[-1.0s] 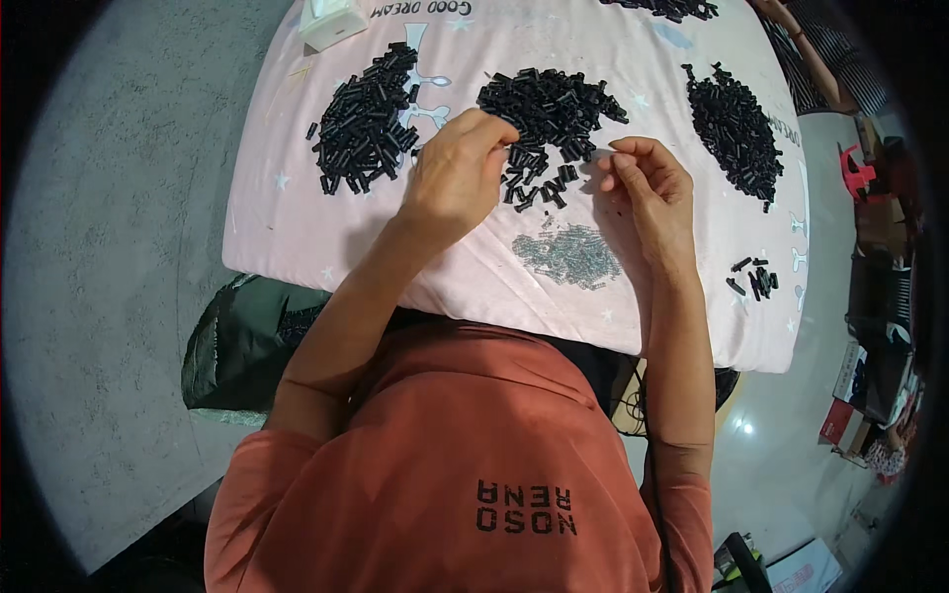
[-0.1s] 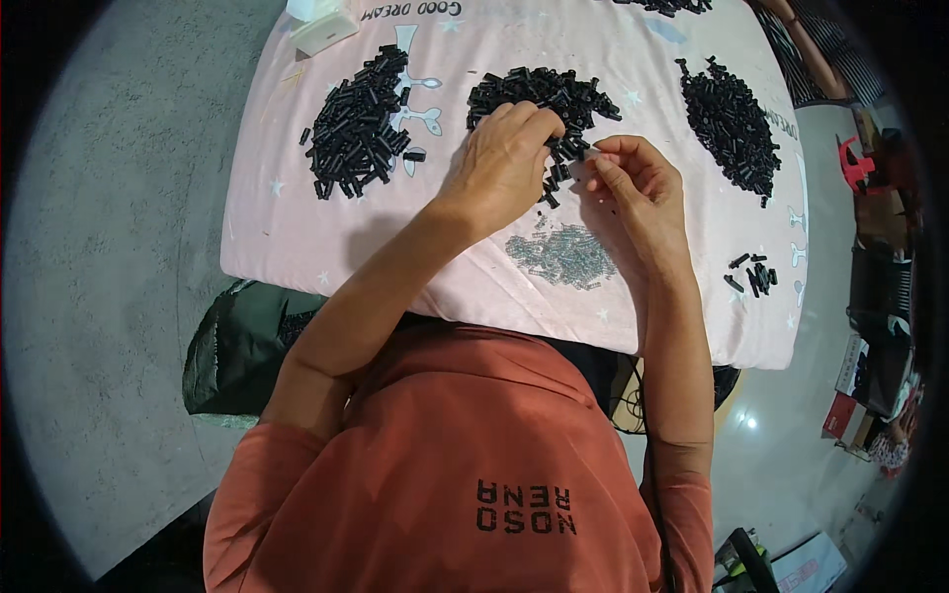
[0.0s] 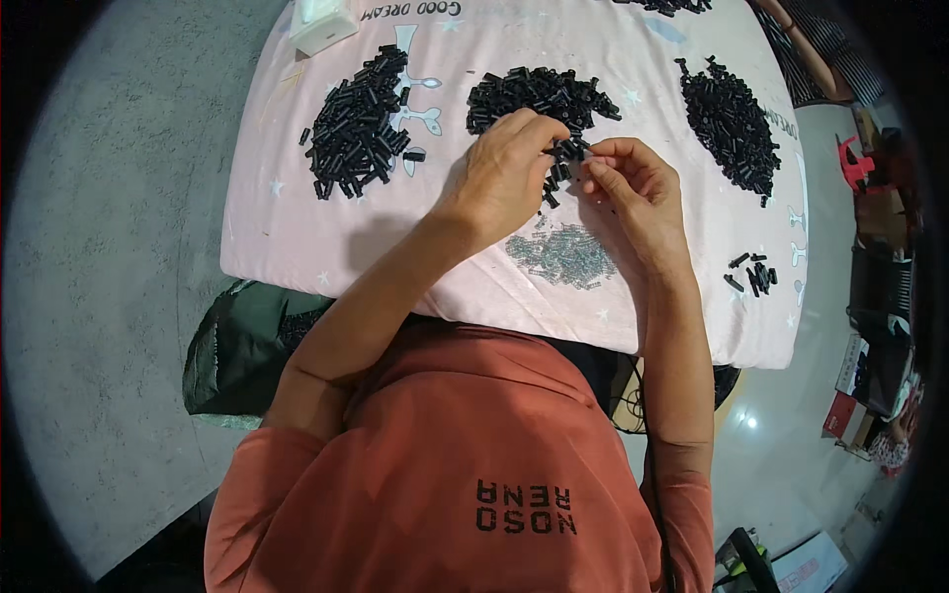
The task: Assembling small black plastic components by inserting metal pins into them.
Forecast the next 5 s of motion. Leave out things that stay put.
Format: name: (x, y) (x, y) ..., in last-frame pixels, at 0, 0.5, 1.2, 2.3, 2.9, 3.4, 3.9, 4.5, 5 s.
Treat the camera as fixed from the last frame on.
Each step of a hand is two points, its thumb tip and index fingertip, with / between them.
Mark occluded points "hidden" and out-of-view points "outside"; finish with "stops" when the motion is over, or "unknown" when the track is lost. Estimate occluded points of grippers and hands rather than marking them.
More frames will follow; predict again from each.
left hand: (542, 156)/(557, 136) (565, 179)/(578, 156) (557, 180)/(566, 170) (523, 222)/(531, 211) (527, 215)/(533, 211) (528, 209)/(534, 209) (543, 191)/(543, 187) (546, 184)/(542, 179) (531, 196)/(532, 187)
right hand: (592, 164)/(589, 154) (582, 176)/(576, 168) (589, 176)/(581, 166) (586, 175)/(577, 166) (584, 180)/(577, 170) (581, 181)/(574, 171) (581, 182)/(570, 176) (579, 184)/(571, 178) (595, 166)/(585, 159)

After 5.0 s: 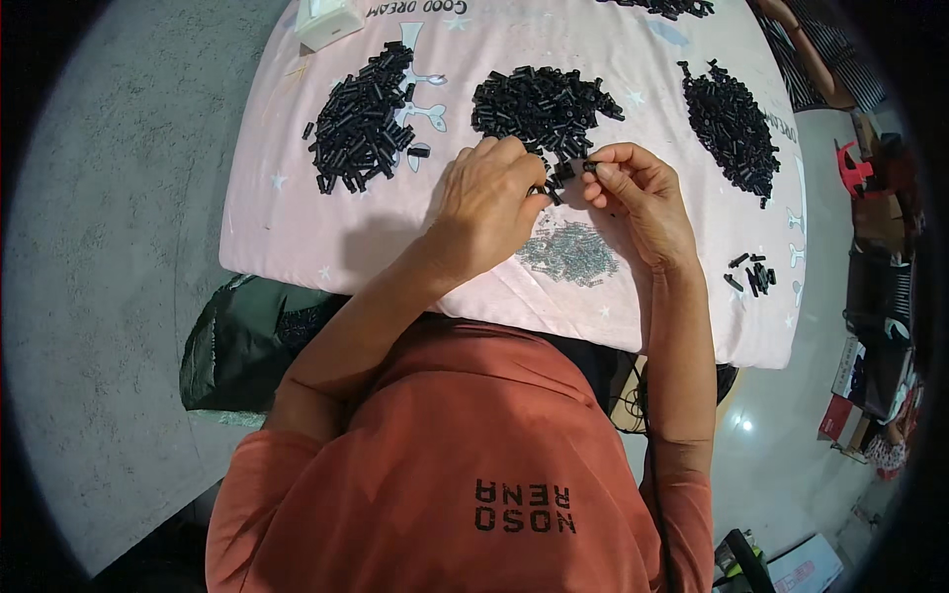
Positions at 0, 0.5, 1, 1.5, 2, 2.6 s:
small black plastic component: (590, 166) (584, 172) (579, 176) (578, 183) stops
small black plastic component: (537, 190) (536, 191) (559, 183) (568, 187) hidden hidden
left hand: (534, 194)/(536, 184) (530, 200)/(537, 186) (546, 188)/(546, 178) (554, 192)/(552, 188) (555, 201)/(560, 198) (564, 202)/(564, 191)
right hand: (598, 166)/(589, 158) (592, 170)/(583, 164) (590, 174)/(580, 168) (587, 179)/(576, 173) stops

